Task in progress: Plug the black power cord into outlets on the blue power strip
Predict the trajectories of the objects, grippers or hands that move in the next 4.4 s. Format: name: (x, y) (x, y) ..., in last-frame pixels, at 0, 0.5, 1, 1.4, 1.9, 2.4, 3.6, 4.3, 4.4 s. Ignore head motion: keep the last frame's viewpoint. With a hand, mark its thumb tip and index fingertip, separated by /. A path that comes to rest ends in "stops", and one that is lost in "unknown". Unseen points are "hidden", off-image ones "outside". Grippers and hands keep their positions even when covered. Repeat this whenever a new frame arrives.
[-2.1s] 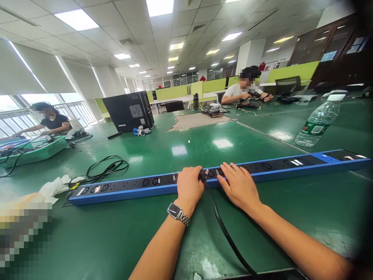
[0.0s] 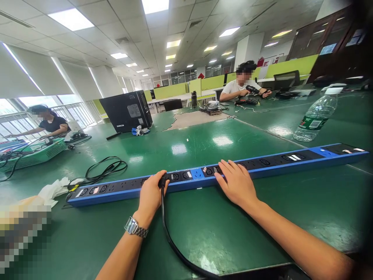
black power cord: (173, 244) (204, 225) (206, 227) (216, 225) (230, 215) (278, 213) (277, 212) (290, 212) (294, 213)
left hand: (167, 181)/(167, 173) (199, 170)/(198, 166) (201, 173)/(200, 167) (199, 175)/(202, 166) (206, 171)/(203, 151) (209, 183)/(205, 170) stops

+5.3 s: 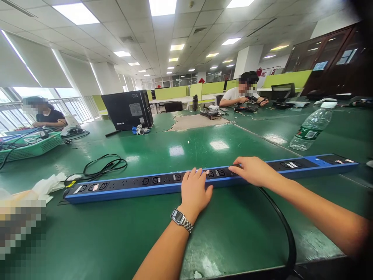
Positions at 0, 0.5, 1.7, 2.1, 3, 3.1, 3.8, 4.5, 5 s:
black power cord: (282, 217) (274, 218) (287, 210) (284, 216) (281, 209) (285, 210) (292, 216) (289, 214) (281, 212)
right hand: (230, 166)/(233, 168) (229, 167)/(234, 169) (235, 169)/(241, 175) (229, 169)/(233, 174) (238, 167)/(247, 173) (238, 166)/(247, 173) (238, 169)/(239, 171) (236, 165)/(242, 172) (232, 164)/(237, 170)

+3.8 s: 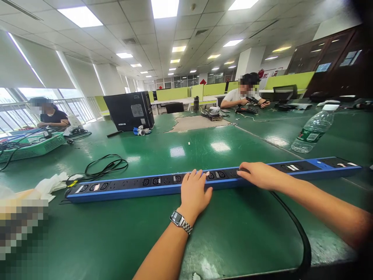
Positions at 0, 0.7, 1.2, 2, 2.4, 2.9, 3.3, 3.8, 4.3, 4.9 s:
black power cord: (294, 219) (291, 217) (283, 215) (281, 213) (277, 217) (272, 213) (244, 216) (214, 223) (220, 225) (203, 229)
left hand: (211, 187)/(208, 174) (211, 188)/(208, 174) (208, 184)/(208, 174) (207, 184)/(208, 174) (207, 184)/(208, 174) (210, 187)/(206, 173) (202, 179)/(202, 168) (195, 178)/(200, 171) (197, 179)/(199, 171) (195, 178)/(196, 171)
right hand: (240, 171)/(241, 173) (237, 166)/(243, 174) (233, 166)/(238, 171) (232, 166)/(237, 172) (228, 168)/(233, 172) (230, 165)/(233, 171) (201, 174)/(202, 171) (214, 161)/(214, 163) (221, 167)/(219, 170) (221, 168)/(219, 171)

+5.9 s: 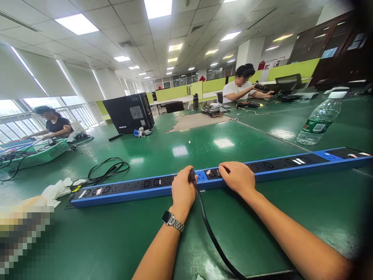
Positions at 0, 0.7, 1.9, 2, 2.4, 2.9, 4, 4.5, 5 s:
black power cord: (209, 229) (208, 229) (185, 238) (171, 245) (172, 246) (174, 242) (210, 226) (221, 226) (238, 221)
left hand: (194, 177)/(194, 167) (197, 174)/(194, 167) (175, 173)/(174, 169) (164, 181)/(163, 175) (165, 180)/(164, 174) (168, 180)/(168, 174) (202, 173)/(201, 166) (204, 177)/(204, 170) (228, 167)/(223, 159)
right hand: (221, 166)/(219, 169) (221, 166)/(219, 169) (221, 166)/(219, 168) (221, 166)/(219, 168) (221, 166)/(219, 169) (221, 166)/(219, 168) (222, 166)/(219, 167) (222, 167)/(219, 168) (229, 166)/(238, 162)

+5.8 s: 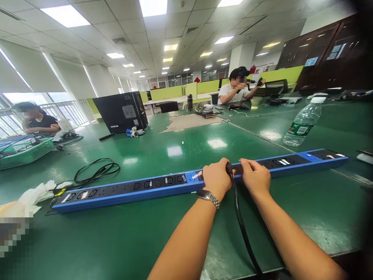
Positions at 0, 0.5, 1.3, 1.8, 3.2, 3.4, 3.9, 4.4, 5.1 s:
black power cord: (240, 220) (249, 217) (266, 214) (260, 214) (185, 232) (161, 246) (152, 250) (156, 246) (159, 246)
left hand: (234, 171)/(230, 166) (226, 172)/(227, 166) (229, 172)/(226, 167) (226, 173)/(224, 169) (176, 171)/(175, 166) (155, 182)/(154, 176) (153, 182)/(154, 176) (150, 183)/(150, 177) (150, 183)/(150, 177)
right hand: (244, 161)/(239, 161) (239, 162)/(235, 163) (235, 157)/(231, 161) (223, 161)/(223, 168) (226, 163)/(224, 166) stops

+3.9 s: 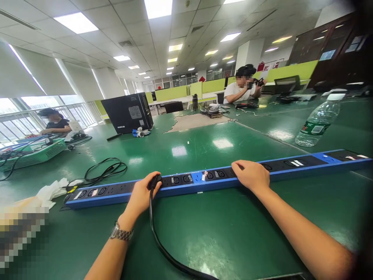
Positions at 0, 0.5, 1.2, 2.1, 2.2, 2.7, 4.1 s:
left hand: (161, 181)/(162, 175) (159, 183)/(159, 176) (159, 182)/(158, 176) (153, 183)/(151, 177) (153, 183)/(151, 177) (158, 182)/(157, 176) (161, 183)/(161, 177)

